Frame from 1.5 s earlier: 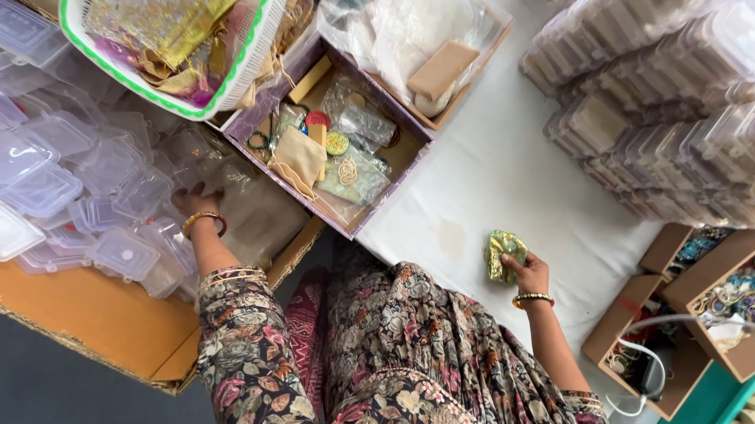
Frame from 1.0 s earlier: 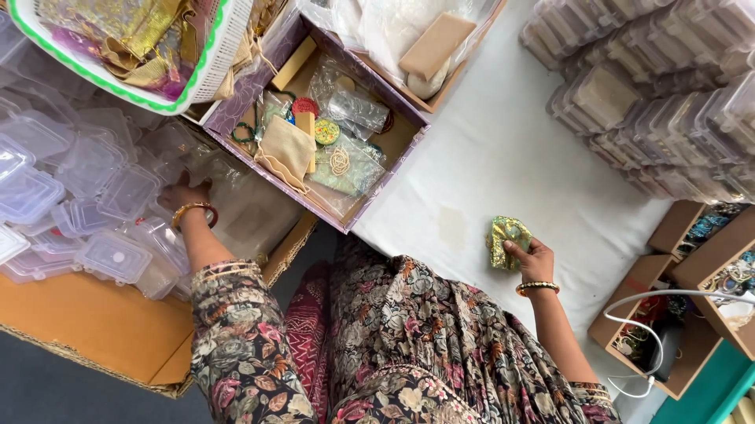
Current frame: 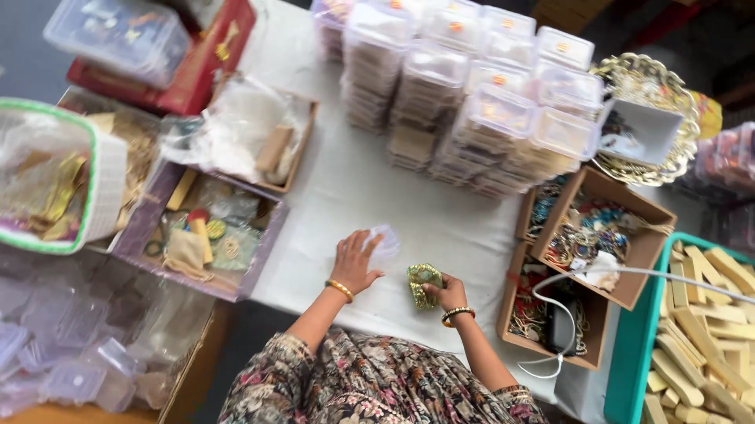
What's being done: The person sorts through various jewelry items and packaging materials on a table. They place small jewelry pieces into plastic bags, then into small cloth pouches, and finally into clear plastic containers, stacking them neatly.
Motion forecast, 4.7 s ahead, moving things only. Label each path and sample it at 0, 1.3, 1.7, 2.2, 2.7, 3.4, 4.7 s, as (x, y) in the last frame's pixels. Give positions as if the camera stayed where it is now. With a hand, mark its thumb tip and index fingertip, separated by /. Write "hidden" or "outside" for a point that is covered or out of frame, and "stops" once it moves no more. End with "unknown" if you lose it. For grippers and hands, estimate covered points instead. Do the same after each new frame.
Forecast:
shiny green-gold cloth pouch: (422, 285) (401, 264) (397, 270) (400, 270) (406, 270) (399, 269) (396, 267)
small clear lidded plastic container: (380, 244) (400, 268) (397, 275) (401, 270) (406, 269) (402, 269) (396, 267)
left hand: (382, 273)/(384, 233) (396, 289)/(384, 253) (391, 268)/(394, 256) (391, 260)/(383, 261) (390, 262)/(397, 257) (368, 243)/(373, 240) (381, 267)/(381, 253)
right hand: (424, 284)/(425, 278) (416, 271)/(410, 258) (396, 273)/(401, 263) (413, 272)/(411, 263) (419, 269)/(415, 264) (413, 277)/(422, 270) (403, 290)/(412, 260)

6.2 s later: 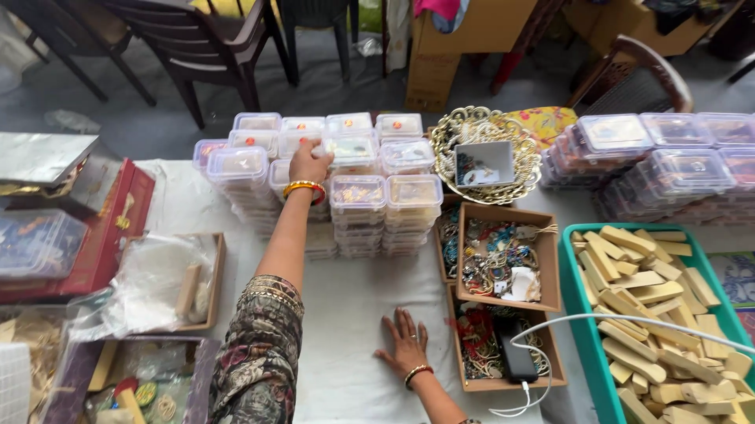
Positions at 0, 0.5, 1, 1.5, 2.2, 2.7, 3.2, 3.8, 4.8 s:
small clear lidded plastic container: (348, 150) (356, 157) (354, 167) stops
left hand: (332, 156)/(321, 143) (335, 161)/(329, 143) (329, 177)/(320, 153) (293, 374)/(294, 361) outside (155, 418)/(114, 416) (139, 410)/(111, 397) outside outside
right hand: (375, 353)/(386, 316) (373, 353)/(385, 317) (374, 351)/(385, 315) (375, 361)/(380, 328) (389, 342)/(396, 320) (390, 342)/(396, 321) (390, 340)/(397, 321) stops

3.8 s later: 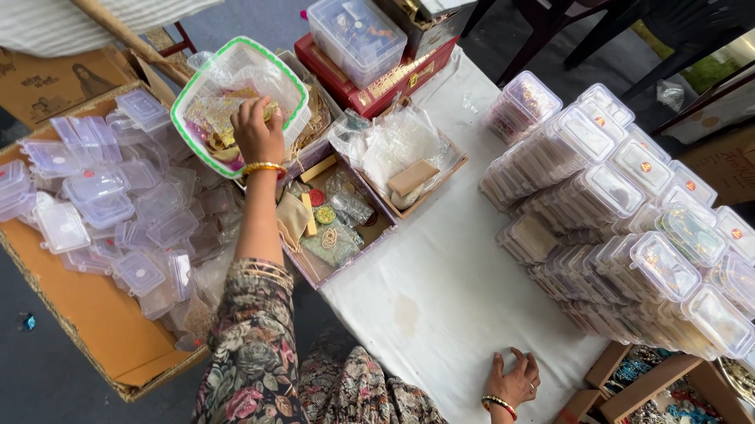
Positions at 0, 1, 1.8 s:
crumpled clear plastic bag: (250, 82) (231, 70) (231, 123)
left hand: (273, 110)/(265, 99) (189, 68)/(193, 67) (282, 120)/(284, 137)

